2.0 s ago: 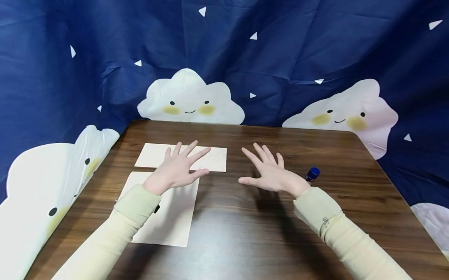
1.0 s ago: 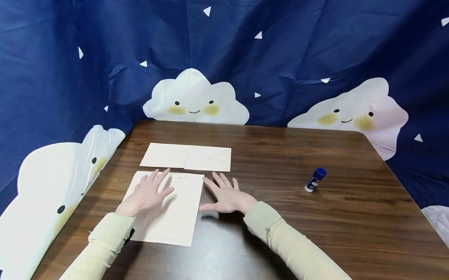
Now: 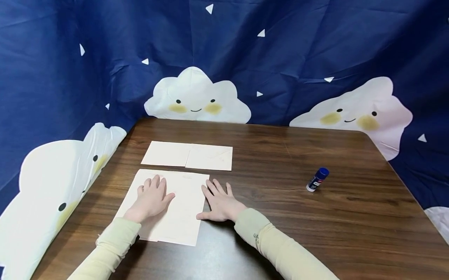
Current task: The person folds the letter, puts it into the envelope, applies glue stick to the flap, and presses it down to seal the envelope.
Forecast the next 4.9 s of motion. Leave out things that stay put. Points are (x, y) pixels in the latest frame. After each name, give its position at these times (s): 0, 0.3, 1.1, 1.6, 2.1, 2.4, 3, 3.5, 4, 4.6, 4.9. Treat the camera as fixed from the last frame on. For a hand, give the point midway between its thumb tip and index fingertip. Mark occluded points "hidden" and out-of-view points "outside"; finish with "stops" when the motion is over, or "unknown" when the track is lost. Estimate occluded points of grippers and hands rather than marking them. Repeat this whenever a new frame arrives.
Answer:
cream letter sheet: (170, 207) (188, 209) (240, 218) (250, 217) (250, 214) (252, 204) (247, 195) (249, 195) (248, 201) (246, 205) (247, 215)
left hand: (174, 185) (185, 187) (225, 195) (234, 193) (235, 187) (234, 184) (228, 175) (229, 182) (224, 183) (230, 189) (236, 195)

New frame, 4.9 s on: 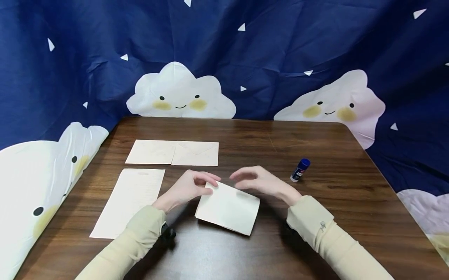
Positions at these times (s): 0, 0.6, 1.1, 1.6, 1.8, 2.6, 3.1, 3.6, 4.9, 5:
cream letter sheet: (228, 208) (231, 192) (230, 201) (231, 200) (230, 200) (227, 198) (226, 196) (224, 191) (226, 195) (225, 206)
left hand: (221, 189) (217, 177) (221, 179) (221, 178) (220, 178) (216, 174) (215, 173) (210, 171) (217, 173) (228, 179)

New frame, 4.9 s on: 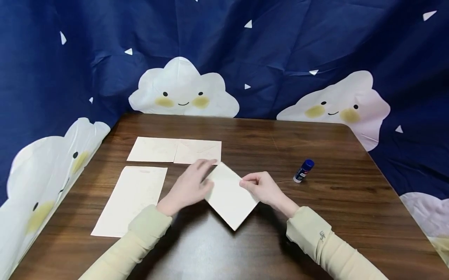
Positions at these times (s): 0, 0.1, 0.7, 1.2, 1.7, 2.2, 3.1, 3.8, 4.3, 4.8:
cream letter sheet: (230, 195) (229, 206) (226, 213) (226, 213) (212, 203) (236, 208) (229, 189) (234, 187) (232, 195) (231, 197)
left hand: (221, 173) (232, 179) (231, 193) (224, 192) (204, 186) (213, 189) (223, 178) (223, 176) (220, 182) (226, 184)
right hand: (244, 185) (240, 189) (238, 194) (241, 194) (262, 182) (248, 189) (252, 182) (250, 183) (254, 190) (248, 195)

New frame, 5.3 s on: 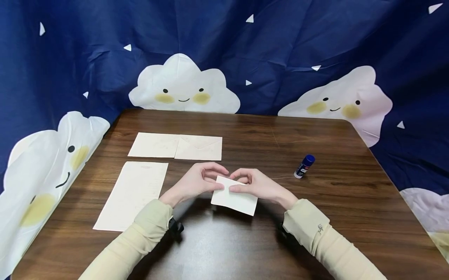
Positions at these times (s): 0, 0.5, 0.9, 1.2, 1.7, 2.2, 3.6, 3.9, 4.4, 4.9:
right hand: (234, 186) (234, 188) (235, 185) (238, 184) (240, 182) (243, 180) (236, 181) (237, 181) (242, 182) (242, 182)

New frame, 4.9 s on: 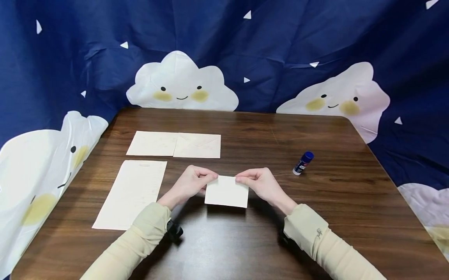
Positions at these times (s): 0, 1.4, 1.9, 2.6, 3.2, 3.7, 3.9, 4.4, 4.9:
cream letter sheet: (227, 191) (229, 183) (231, 179) (232, 182) (245, 185) (260, 185) (263, 187) stops
cream envelope: (198, 145) (198, 145) (198, 145) (198, 145) (198, 145) (200, 146) (200, 146) (211, 154) (222, 181)
left hand: (223, 178) (226, 180) (223, 178) (225, 180) (225, 176) (205, 145) (210, 148) (220, 161) (227, 191)
right hand: (241, 179) (242, 178) (243, 175) (242, 176) (249, 178) (265, 179) stops

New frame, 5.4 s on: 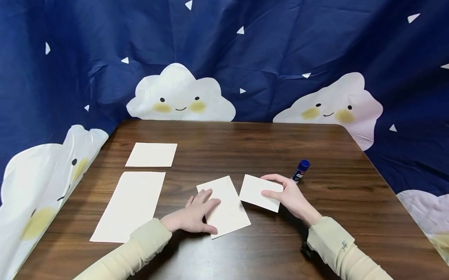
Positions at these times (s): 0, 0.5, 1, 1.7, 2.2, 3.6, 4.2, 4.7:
cream letter sheet: (261, 193) (262, 194) (261, 196) (258, 193) (257, 191) (251, 168) (249, 169) (258, 169)
cream envelope: (223, 205) (226, 204) (222, 214) (219, 188) (221, 178) (224, 171) (222, 171) (219, 171)
left hand: (224, 213) (217, 195) (218, 204) (214, 175) (216, 172) (219, 165) (217, 164) (210, 164)
right hand: (265, 185) (267, 187) (266, 189) (262, 185) (262, 184) (246, 175) (248, 175) (256, 171)

